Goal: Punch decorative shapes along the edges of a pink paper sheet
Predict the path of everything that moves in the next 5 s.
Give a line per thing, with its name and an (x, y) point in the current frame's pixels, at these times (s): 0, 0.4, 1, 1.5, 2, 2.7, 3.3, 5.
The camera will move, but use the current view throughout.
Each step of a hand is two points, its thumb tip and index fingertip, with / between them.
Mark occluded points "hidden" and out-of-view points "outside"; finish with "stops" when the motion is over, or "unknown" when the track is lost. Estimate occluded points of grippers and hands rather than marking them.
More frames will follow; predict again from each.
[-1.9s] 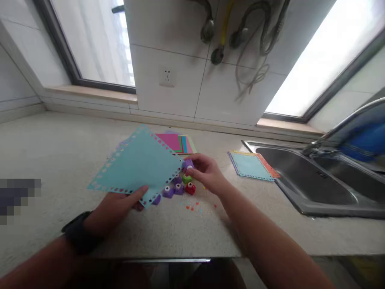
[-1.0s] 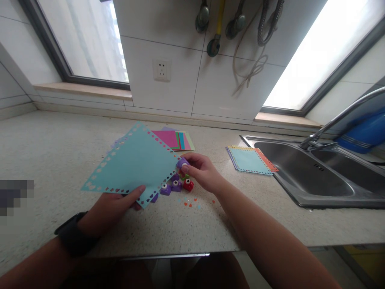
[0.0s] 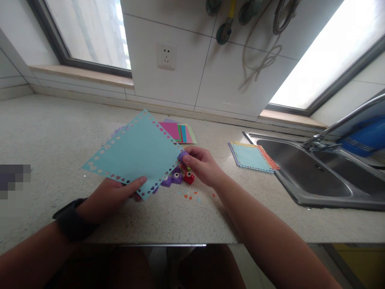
light blue paper sheet with punched edges: (137, 154) (138, 155) (139, 155) (136, 153) (134, 151) (149, 164) (159, 174) (261, 101)
small purple craft punch: (183, 157) (183, 158) (184, 159) (187, 157) hidden hidden (203, 154) (203, 154)
left hand: (147, 180)/(141, 197) (148, 180)/(140, 199) (148, 181)/(139, 201) (146, 178)/(140, 197) (146, 176)/(138, 196) (140, 176)/(145, 169) (140, 176)/(143, 185) unknown
right hand: (182, 158)/(182, 160) (182, 158)/(184, 161) (181, 161)/(186, 162) (187, 154)/(186, 157) (197, 143)/(199, 149) (196, 144)/(188, 148) (184, 177)/(191, 181) (296, 132)/(273, 139)

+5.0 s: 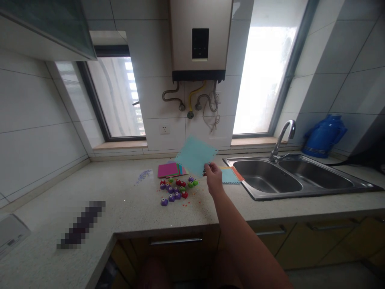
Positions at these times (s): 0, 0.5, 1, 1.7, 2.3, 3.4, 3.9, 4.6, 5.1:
light blue paper sheet with punched edges: (195, 156) (192, 158) (192, 163) (190, 175) (190, 168) (192, 148) (182, 150) (184, 166) (193, 185)
right hand: (205, 164)/(205, 167) (207, 158)/(206, 160) (206, 153)/(205, 155) (206, 166)/(205, 163) (198, 172)/(199, 178) (201, 153)/(200, 156) (204, 153)/(203, 153) (193, 174)/(193, 178) (205, 183)/(205, 186)

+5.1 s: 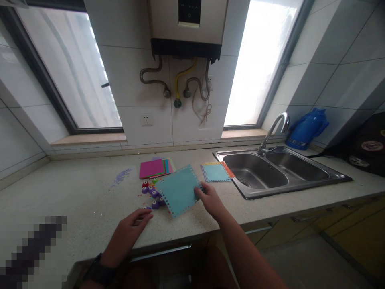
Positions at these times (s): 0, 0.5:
light blue paper sheet with punched edges: (180, 190) (218, 168)
left hand: (150, 216)/(152, 213) (130, 224)/(132, 215)
right hand: (195, 189)/(194, 191) (229, 168)/(229, 169)

